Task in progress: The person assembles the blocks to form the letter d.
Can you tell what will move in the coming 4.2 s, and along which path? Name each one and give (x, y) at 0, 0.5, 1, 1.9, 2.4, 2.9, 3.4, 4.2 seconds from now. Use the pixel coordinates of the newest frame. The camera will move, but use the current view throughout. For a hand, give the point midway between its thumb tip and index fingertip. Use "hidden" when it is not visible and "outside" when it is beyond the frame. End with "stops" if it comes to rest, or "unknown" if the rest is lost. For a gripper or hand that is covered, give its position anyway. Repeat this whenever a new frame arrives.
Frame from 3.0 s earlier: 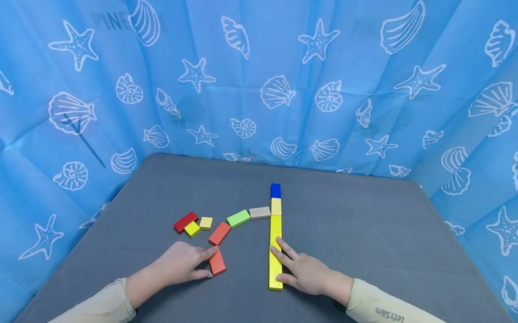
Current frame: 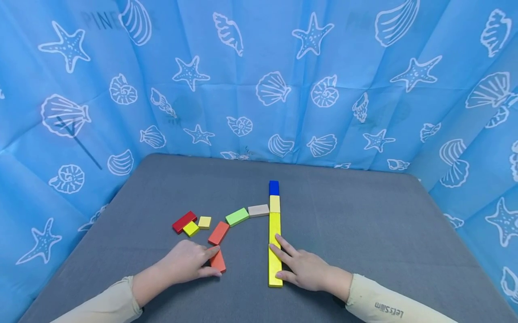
red rectangular block: (185, 222) (185, 222) (183, 224) (183, 230) (206, 255) (231, 294) (240, 285) (239, 281)
left hand: (225, 261) (193, 229) (191, 228) (194, 233) (216, 258) (240, 296) stops

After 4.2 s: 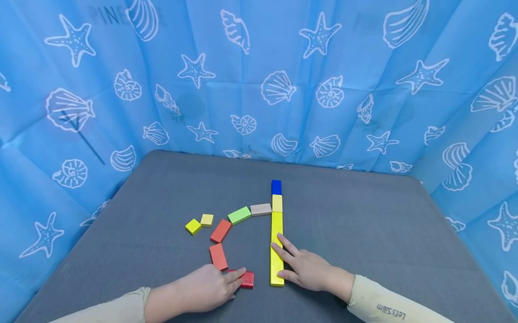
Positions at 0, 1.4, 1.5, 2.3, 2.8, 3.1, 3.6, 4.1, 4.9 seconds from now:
bright yellow square block: (193, 226) (193, 226) (193, 226) (196, 228) (207, 238) (217, 245) (237, 258) (251, 270) (263, 279)
left hand: (245, 294) (209, 231) (206, 231) (204, 232) (215, 240) (223, 247) (246, 261) (260, 272) (270, 279)
right hand: (278, 260) (278, 260) (278, 260) (279, 260) (279, 260) (282, 250) (280, 245) (282, 236) unknown

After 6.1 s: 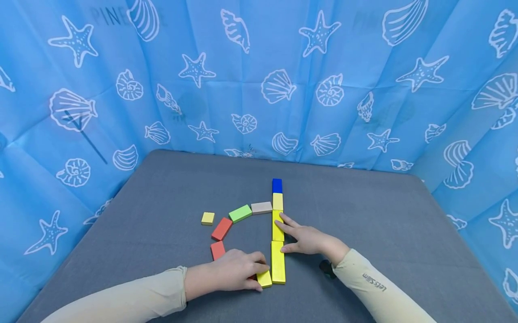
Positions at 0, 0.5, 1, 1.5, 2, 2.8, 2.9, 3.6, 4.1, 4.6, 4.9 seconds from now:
left hand: (271, 281) (271, 280) (255, 281) (256, 281) (228, 265) (225, 255) (221, 247) (222, 246) (218, 231) (214, 221) (213, 220)

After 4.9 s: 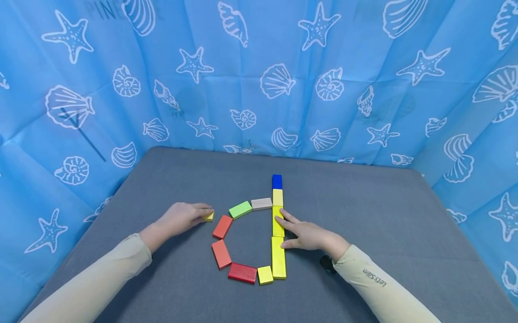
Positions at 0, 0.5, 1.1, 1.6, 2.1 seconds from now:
pale yellow square block: (209, 216) (209, 217) (250, 268) (281, 293) (285, 291)
left hand: (213, 217) (215, 219) (256, 271) (287, 298) (284, 301)

